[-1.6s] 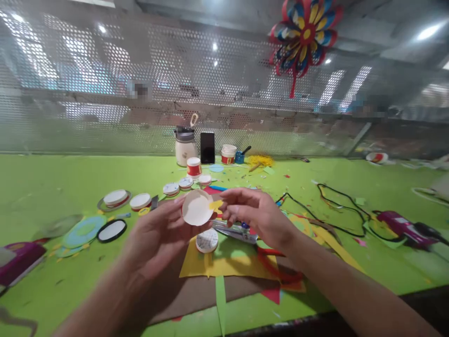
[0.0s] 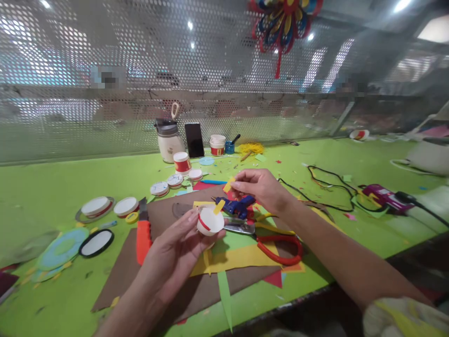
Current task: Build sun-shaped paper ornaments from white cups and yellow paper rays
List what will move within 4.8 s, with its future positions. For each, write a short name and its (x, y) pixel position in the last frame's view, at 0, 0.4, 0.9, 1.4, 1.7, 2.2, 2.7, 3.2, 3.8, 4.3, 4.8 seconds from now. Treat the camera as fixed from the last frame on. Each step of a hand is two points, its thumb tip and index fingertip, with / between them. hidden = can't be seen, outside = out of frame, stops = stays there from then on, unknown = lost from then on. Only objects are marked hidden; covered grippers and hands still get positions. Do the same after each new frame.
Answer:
shallow white paper cup with red band: (210, 221) (212, 223) (216, 232) (215, 232) (215, 232) (219, 235) (218, 238) (219, 239) (219, 244) (217, 247) (216, 247)
short yellow paper strip: (229, 184) (226, 189) (218, 206) (216, 210) (215, 210) (217, 215) (219, 219) (219, 223) (218, 226) stops
left hand: (199, 217)/(205, 209) (203, 216)/(213, 210) (205, 220)/(225, 222) (207, 219)/(226, 221) (207, 219)/(226, 224) (212, 221)/(226, 221) (216, 229)/(225, 231) (218, 234)/(228, 233) (225, 233)/(226, 239) stops
right hand: (231, 186)/(232, 188) (228, 192)/(229, 192) (222, 210)/(222, 207) (220, 211)/(221, 213) (221, 211)/(220, 214) (221, 213)/(221, 217) (224, 219)/(223, 223) (224, 221)/(224, 227) (223, 224)/(223, 231) (223, 227)/(224, 234) (223, 224)/(219, 225)

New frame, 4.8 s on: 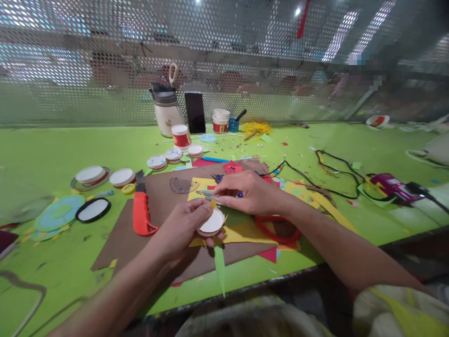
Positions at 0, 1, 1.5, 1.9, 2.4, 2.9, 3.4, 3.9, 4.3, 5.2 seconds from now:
left hand: (221, 207)/(220, 217) (221, 210)/(223, 219) (221, 210)/(221, 218) (218, 213)/(220, 218) (219, 211)/(221, 218) (222, 209)/(223, 220) (222, 208)/(224, 219) (222, 209)/(223, 220) (222, 209)/(223, 220) (214, 218)/(223, 218)
right hand: (220, 200)/(216, 201) (217, 205)/(219, 209) (216, 205)/(217, 210) (217, 204)/(215, 208) (216, 204)/(216, 208) (216, 203)/(216, 206) (217, 206)/(218, 208) stops

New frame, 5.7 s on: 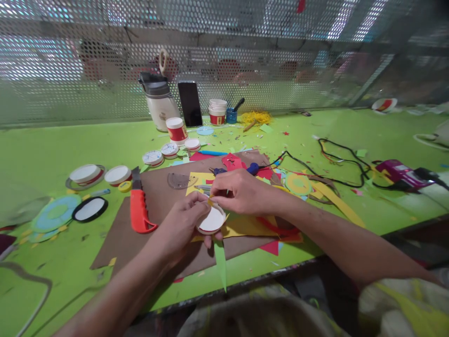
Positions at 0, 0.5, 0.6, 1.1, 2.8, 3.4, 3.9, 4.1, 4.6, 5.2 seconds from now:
shallow white paper cup with red band: (211, 219) (209, 216) (210, 216) (205, 212) (197, 207) stops
short yellow paper strip: (210, 202) (208, 198) (207, 197) (202, 193) (199, 191) (199, 195) stops
blue hot glue gun: (230, 173) (230, 173) (230, 173) (232, 180) (245, 179) (245, 190) (243, 194) stops
left hand: (217, 206)/(214, 208) (214, 202)/(211, 204) (214, 202)/(210, 205) (204, 198)/(202, 199) (191, 194)/(195, 192) (192, 197)/(195, 194) (193, 197)/(196, 195) stops
right hand: (213, 199)/(214, 204) (211, 191)/(217, 194) (212, 184)/(218, 191) (234, 172)/(227, 174) (250, 193)/(244, 187) (249, 201)/(245, 196) (254, 203)/(237, 192) (256, 204)/(236, 193) (248, 203)/(239, 196) (250, 202)/(243, 197)

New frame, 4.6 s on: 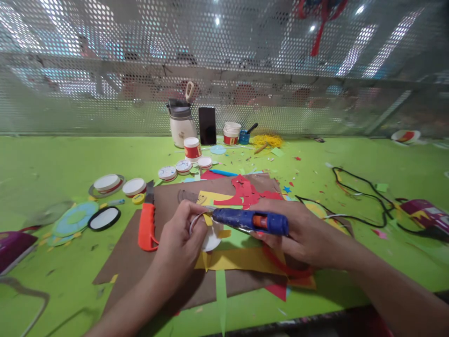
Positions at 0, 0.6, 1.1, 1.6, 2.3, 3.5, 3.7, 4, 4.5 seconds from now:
blue hot glue gun: (250, 221) (251, 221) (252, 220) (253, 223) (257, 224) (258, 197) (251, 190) (238, 196) (244, 198)
right hand: (258, 235)/(249, 226) (260, 235)/(253, 228) (264, 236)/(254, 225) (266, 234)/(253, 227) (273, 234)/(262, 232) (267, 212)/(255, 196) (258, 200)/(248, 185) (246, 206)/(241, 192) (223, 224)/(223, 218)

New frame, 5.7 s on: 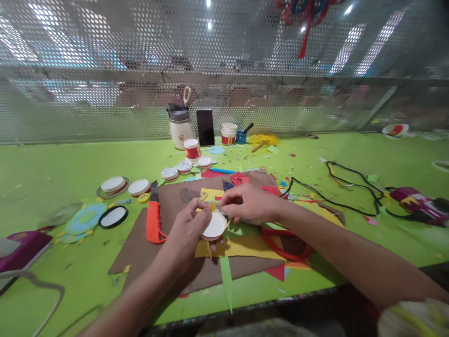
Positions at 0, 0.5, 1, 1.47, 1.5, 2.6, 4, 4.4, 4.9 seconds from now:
shallow white paper cup with red band: hidden (205, 217) (212, 215) (219, 209) (220, 209) (219, 207) (218, 208) (222, 208) (224, 209)
short yellow paper strip: (213, 207) (199, 200) (202, 203) (207, 201) (207, 201) (207, 209) hidden hidden hidden
right hand: (224, 214)/(224, 217) (209, 230)/(219, 239) (226, 217)/(233, 226) (234, 215)/(241, 221) (235, 215)/(241, 220) (225, 215)/(215, 222) (232, 213)/(224, 223) (232, 217)/(227, 232) (233, 220)/(231, 237)

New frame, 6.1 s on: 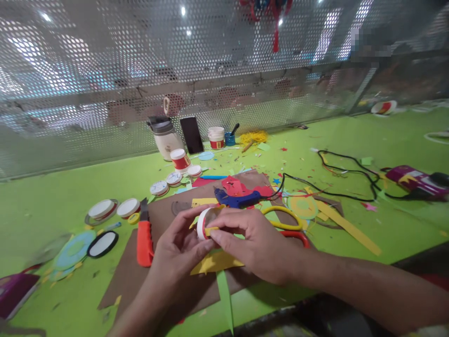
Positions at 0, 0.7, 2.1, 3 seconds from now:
left hand: (215, 240)/(209, 212) (193, 227)/(205, 206) (187, 222)/(200, 203) (190, 222)/(197, 207)
right hand: (214, 235)/(209, 254) (231, 206)/(227, 215) (230, 226)/(228, 234) (218, 242)/(212, 245)

